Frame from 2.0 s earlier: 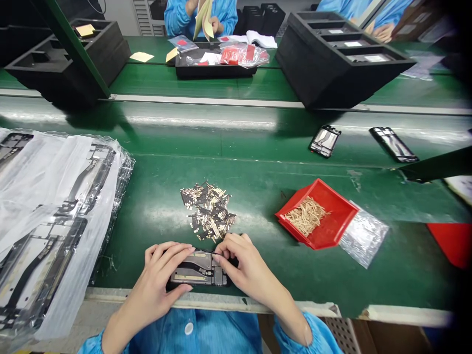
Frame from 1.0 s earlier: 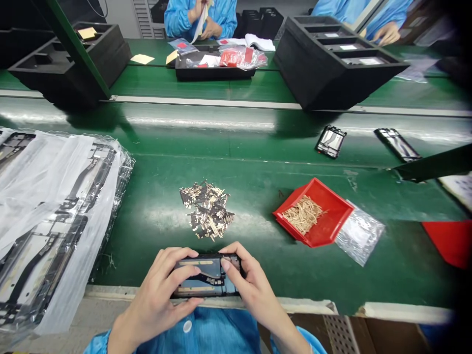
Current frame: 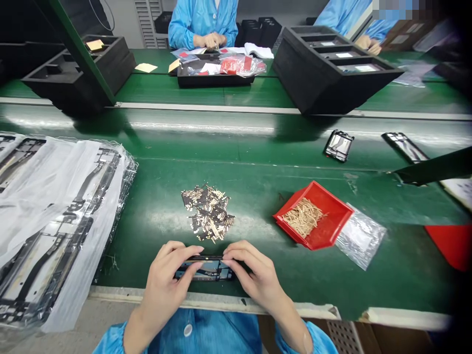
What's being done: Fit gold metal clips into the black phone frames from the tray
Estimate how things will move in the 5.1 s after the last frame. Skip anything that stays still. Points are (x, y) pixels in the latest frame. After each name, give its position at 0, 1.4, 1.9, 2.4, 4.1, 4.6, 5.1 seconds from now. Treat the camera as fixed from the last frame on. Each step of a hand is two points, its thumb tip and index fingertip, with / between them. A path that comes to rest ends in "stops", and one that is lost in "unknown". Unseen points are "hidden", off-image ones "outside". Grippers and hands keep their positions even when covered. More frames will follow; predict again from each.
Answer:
black phone frame: (206, 267) hidden hidden (111, 302) (362, 51) stops
black phone frame: hidden hidden hidden hidden hidden (160, 285) (200, 292)
small gold and black clip strip: hidden hidden hidden hidden hidden (217, 211) (183, 224)

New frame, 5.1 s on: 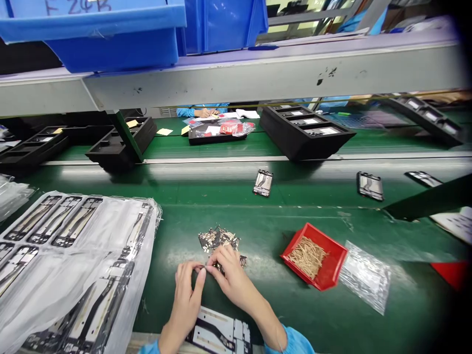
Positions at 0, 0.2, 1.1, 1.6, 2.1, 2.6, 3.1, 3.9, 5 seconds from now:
small gold and black clip strip: (204, 267) (204, 265) (220, 271) (227, 275) (221, 273) (215, 270) (239, 299) (242, 305) (236, 323)
left hand: (200, 271)/(203, 272) (198, 261)/(201, 279) (223, 290)/(213, 255) (210, 271)/(220, 273) (231, 298)/(224, 263) (214, 271)/(222, 275) (250, 305)/(245, 325) (251, 319)/(246, 293) outside/(217, 307)
right hand: (210, 263)/(210, 268) (212, 263)/(209, 272) (223, 273)/(220, 279) (247, 276)/(242, 282) (250, 284)/(248, 286) (289, 273)/(283, 274) (250, 308)/(238, 299) (255, 307)/(245, 300) (239, 323)/(239, 332)

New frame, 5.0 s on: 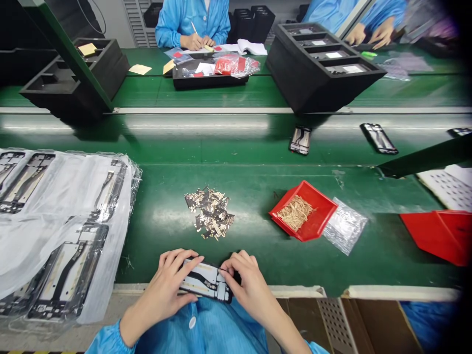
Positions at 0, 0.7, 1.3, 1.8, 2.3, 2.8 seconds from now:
black phone frame: (205, 280) (208, 281) (214, 278) (216, 280) (208, 263) (204, 261)
left hand: (190, 296)/(203, 259) (202, 298)/(207, 266) (212, 291)/(212, 252) (211, 291)/(215, 250) (198, 256)/(200, 259) (191, 257)/(192, 273)
right hand: (223, 269)/(223, 276) (224, 270)/(221, 268) (231, 264)/(228, 265) (233, 258)/(230, 262) (228, 262)/(221, 264) (220, 262)/(217, 261)

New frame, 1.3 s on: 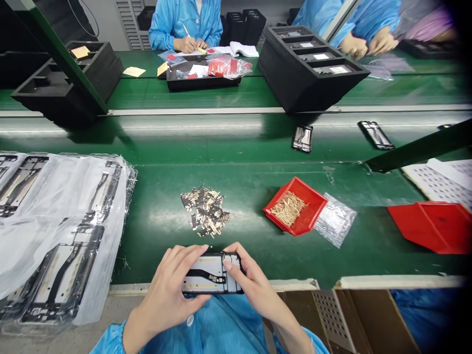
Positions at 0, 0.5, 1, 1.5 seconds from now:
black phone frame: (209, 273) (211, 275) (203, 260) (199, 258)
left hand: (208, 287)/(207, 248) (207, 287)/(210, 247) (193, 254)/(195, 256) (187, 255)/(188, 270)
right hand: (225, 260)/(224, 261) (227, 254)/(224, 258) (223, 258)/(216, 260) (216, 259)/(212, 257)

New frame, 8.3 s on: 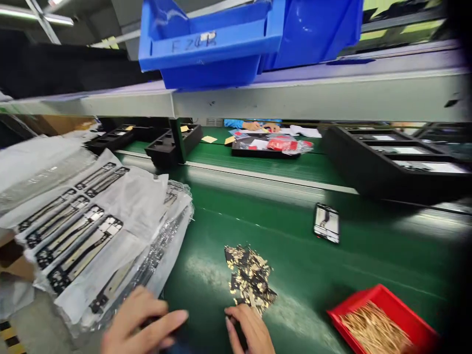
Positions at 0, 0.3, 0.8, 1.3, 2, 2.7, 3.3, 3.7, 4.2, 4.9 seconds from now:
small gold and black clip strip: hidden (254, 281) (236, 279) (237, 279) (246, 289) (242, 295) (242, 290) (267, 332) (267, 333) (259, 346)
left hand: (162, 324)/(173, 312) (234, 324)/(240, 327) (231, 277)/(235, 280) (233, 272)/(233, 282) (243, 284)/(247, 292) (241, 287)/(243, 279) (246, 294)/(246, 291) (278, 353)/outside (275, 351)/(273, 329) outside/(243, 328)
right hand: (239, 317)/(234, 311) (256, 284)/(253, 286) (240, 282)/(239, 285) (242, 282)/(240, 288) (256, 295)/(246, 307) (248, 303)/(241, 307) (391, 353)/(378, 336) (274, 345)/(265, 333) (361, 347)/(346, 324) (263, 346)/outside

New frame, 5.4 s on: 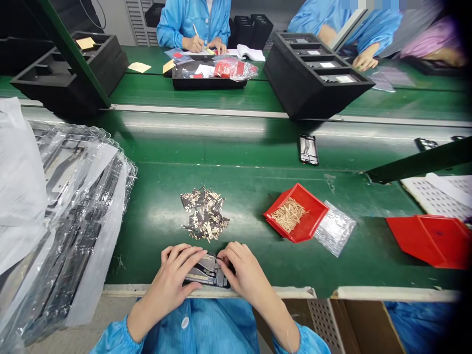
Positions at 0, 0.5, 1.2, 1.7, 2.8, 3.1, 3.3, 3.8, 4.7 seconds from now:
black phone frame: (204, 270) (210, 274) (210, 274) (207, 261) (221, 153) (203, 168) (176, 211) (176, 139) (179, 140)
left hand: (197, 278)/(205, 254) (203, 284)/(206, 265) (202, 289)/(211, 247) (200, 254)/(197, 258) unknown
right hand: (221, 258)/(219, 260) (224, 259)/(222, 261) (228, 257)/(226, 254) (227, 262)/(221, 265) (229, 155)/(230, 158) (218, 178)/(218, 173) (210, 209)/(197, 205) (222, 184)/(220, 183) (220, 190)/(216, 191)

